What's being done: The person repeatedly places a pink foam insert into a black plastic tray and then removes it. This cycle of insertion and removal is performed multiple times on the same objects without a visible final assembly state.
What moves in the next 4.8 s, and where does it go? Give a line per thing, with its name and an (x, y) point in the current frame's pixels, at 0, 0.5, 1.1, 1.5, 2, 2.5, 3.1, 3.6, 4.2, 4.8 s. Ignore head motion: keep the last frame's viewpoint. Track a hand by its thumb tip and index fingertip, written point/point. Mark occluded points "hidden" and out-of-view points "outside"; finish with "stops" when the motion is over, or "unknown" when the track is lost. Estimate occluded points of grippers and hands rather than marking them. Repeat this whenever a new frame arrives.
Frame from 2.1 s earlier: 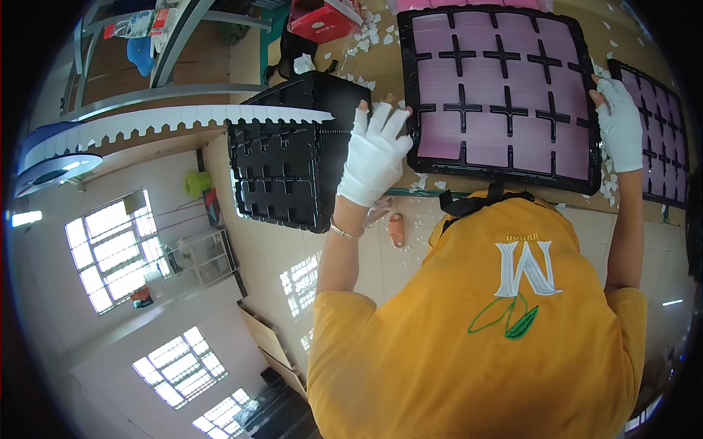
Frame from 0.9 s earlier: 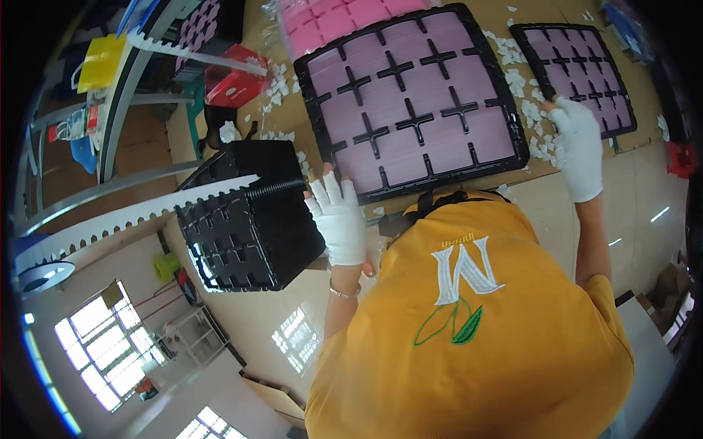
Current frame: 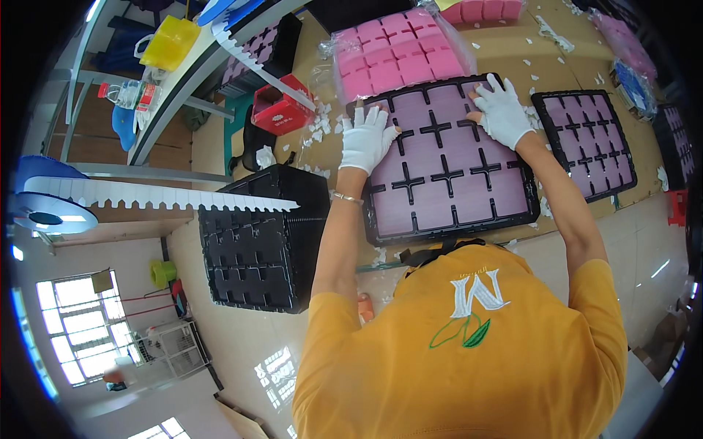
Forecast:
black plastic tray lined with pink foam: (444, 157) (444, 157) (441, 156) (507, 130) (589, 153) (585, 141) (585, 142) (586, 139) (592, 140) (586, 140)
left hand: (396, 130)/(382, 108) (388, 138)/(375, 122) (359, 171)/(356, 166) (380, 131)/(376, 126) (549, 157)/(544, 153) (541, 158)/(535, 154) (542, 158)/(538, 158) (533, 152)/(529, 146) (534, 125)/(545, 114) (563, 212)/(569, 196)
right hand: (470, 114)/(474, 92) (476, 119)/(481, 98) (525, 145)/(526, 139) (572, 136)/(569, 132) (626, 153)/(627, 157) (615, 133)/(617, 138) (618, 139)/(619, 142) (616, 130)/(614, 124) (624, 129)/(620, 112) (624, 198)/(620, 180)

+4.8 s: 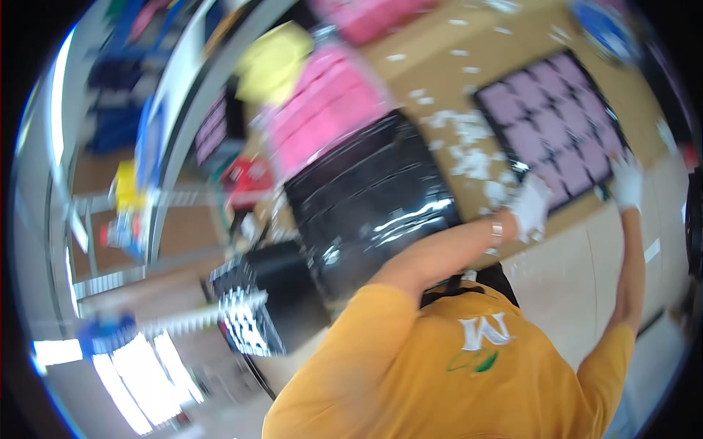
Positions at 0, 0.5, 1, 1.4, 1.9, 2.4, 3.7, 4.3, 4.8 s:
white strip of adhesive tabs: hidden (198, 191) (191, 181) (194, 233) (206, 227) (212, 221) (225, 210) (211, 231) (204, 245)
blue tape reel: (149, 148) (149, 148) (149, 148) (170, 113) hidden hidden hidden hidden hidden
small white adhesive tab: hidden hidden hidden hidden hidden (270, 236) (317, 185) hidden hidden
left hand: (536, 220)/(541, 200) (265, 202)/(249, 198) (225, 200)/(226, 195) (244, 258)/(244, 254) (263, 245)/(270, 238) (275, 237)/(270, 236) (268, 233)/(271, 224) (254, 253)/(255, 243) (256, 258)/(257, 246)
right hand: (620, 175)/(613, 154) (548, 137)/(539, 120) (186, 177)/(160, 176) (170, 79)/(163, 77) (254, 241)/(262, 228) (270, 237)/(277, 233) (314, 182)/(314, 174) (286, 252)/(266, 253) (259, 261)/(249, 254)

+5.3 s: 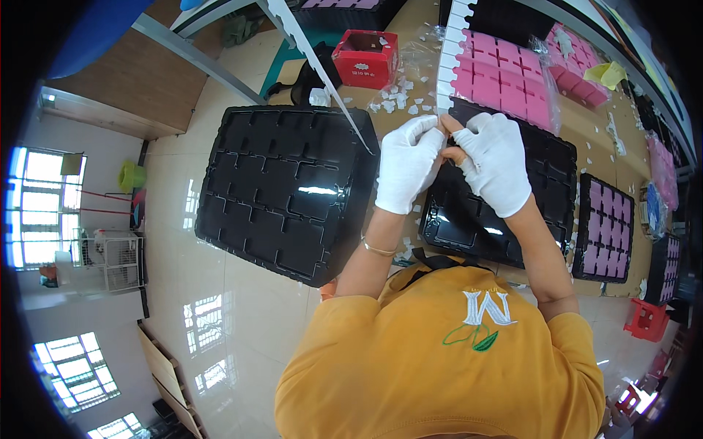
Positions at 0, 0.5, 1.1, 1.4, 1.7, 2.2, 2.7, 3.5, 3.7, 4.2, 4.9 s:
white strip of adhesive tabs: (450, 60) (454, 63) (459, 64) (437, 61) (436, 60) (444, 61) (463, 58) (432, 82) (439, 77) (450, 53) (426, 40)
small white adhesive tab: hidden hidden hidden hidden hidden hidden (455, 109) (449, 220) stops
small white adhesive tab: hidden hidden hidden hidden hidden hidden hidden hidden hidden (446, 93) (570, 163)
left hand: (438, 130)/(445, 122) (436, 132)/(441, 125) (438, 131)/(444, 125) (418, 123)/(422, 115) (416, 122)/(421, 114) (423, 125)/(427, 117) (447, 123)/(442, 114) (428, 98)/(427, 90) (430, 101)/(434, 98) (434, 108)/(435, 101) (415, 101)/(416, 92)
right hand: (450, 154)/(447, 120) (513, 117)/(475, 111) (541, 115)/(479, 113) (480, 147)/(480, 129) (465, 143)/(467, 132) (459, 147)/(460, 126) (453, 109)/(455, 109) (456, 213)/(461, 210) (459, 209)/(466, 200) (445, 87)/(448, 91) (571, 160)/(577, 160)

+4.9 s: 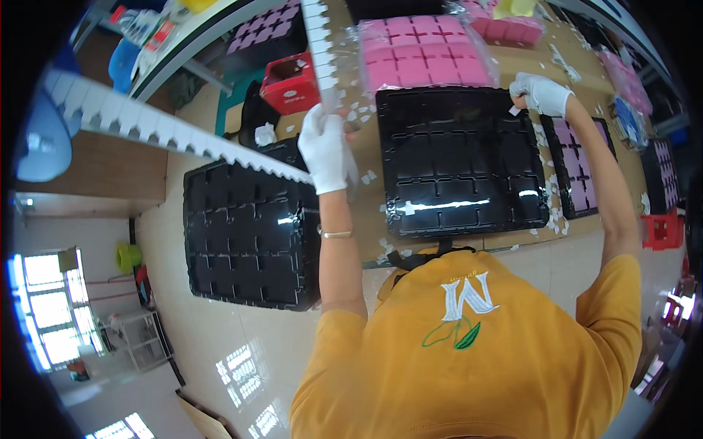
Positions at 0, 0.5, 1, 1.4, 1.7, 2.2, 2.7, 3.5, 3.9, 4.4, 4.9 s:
white strip of adhesive tabs: (322, 53) (316, 31) (334, 40) (335, 37) (320, 50) (325, 41) stops
small white adhesive tab: hidden hidden hidden (347, 83) (453, 138) (528, 198) hidden hidden (529, 197) stops
left hand: (336, 112)/(336, 104) (330, 108)/(332, 108) (352, 105)/(354, 103) (352, 105)/(349, 101) (339, 117)/(314, 105) (366, 180)/(349, 162) (375, 212)/(350, 198) (394, 195)/(376, 179) (397, 208)/(394, 201) (397, 209)/(396, 203) (385, 247)/(386, 242)
right hand: (517, 107)/(524, 104) (509, 111)/(510, 104) (411, 72)/(410, 67) (352, 81)/(358, 81) (459, 132)/(468, 133) (530, 189)/(527, 188) (532, 207)/(526, 199) (532, 201)/(528, 194) (542, 202)/(531, 187) (546, 201)/(536, 185) (555, 212)/(544, 195)

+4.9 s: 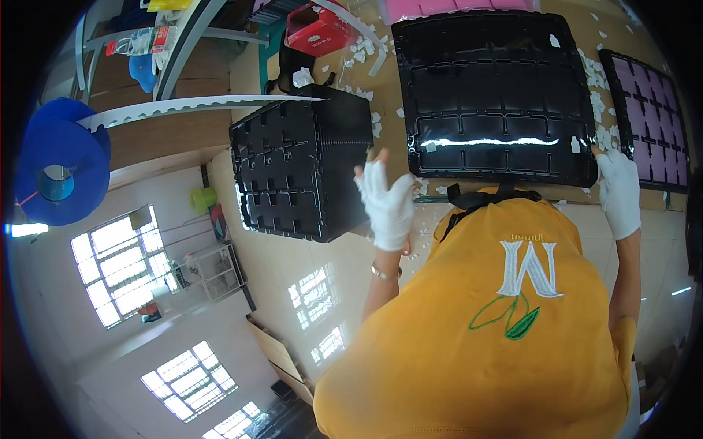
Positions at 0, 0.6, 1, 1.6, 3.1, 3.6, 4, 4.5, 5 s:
left hand: (408, 185)/(409, 180) (457, 42)/(451, 36) (539, 39)/(535, 36) (536, 39)/(534, 37) (373, 167)/(373, 158) (371, 170)/(369, 160) (371, 170)/(372, 162) (374, 171)/(373, 162) (377, 169)/(375, 163)
right hand: (608, 172)/(596, 146) (611, 167)/(603, 145) (609, 179)/(607, 164) (612, 178)/(611, 171) (579, 147)/(579, 147) (579, 146)/(582, 141) (580, 142)/(580, 140) (580, 141)/(584, 144) (607, 208)/(600, 200)

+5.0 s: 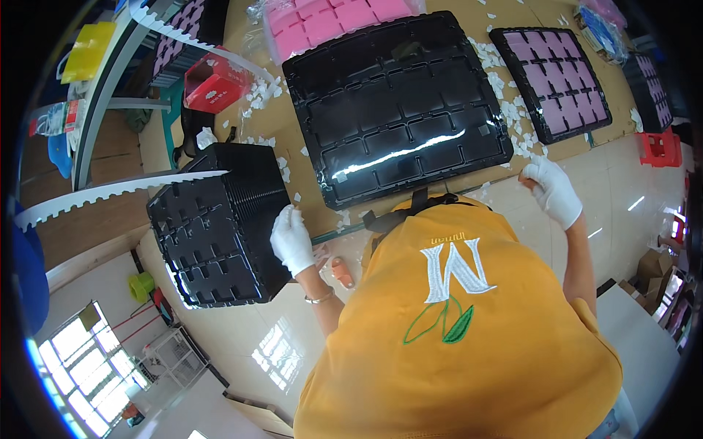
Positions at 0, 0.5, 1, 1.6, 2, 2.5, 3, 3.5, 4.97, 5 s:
pink foam sheet with cross slots: hidden hidden (338, 1) (338, 1) (337, 2) (336, 3) (335, 1) outside (395, 91) (395, 91)
left hand: (296, 210)/(293, 205) (312, 141)/(307, 139) (281, 81)/(276, 72) (295, 50)/(281, 39) (287, 51)/(277, 45) (278, 52)/(270, 45) (295, 37)/(287, 28) (313, 33)/(281, 14) (332, 182)/(336, 179) (333, 183)/(337, 180)
right hand: (533, 176)/(525, 171) (498, 93)/(495, 84) (465, 12)/(463, 7) (418, 7)/outside (415, 8)/outside (413, 1)/outside outside outside (488, 127)/(492, 97) (488, 128)/(492, 96)

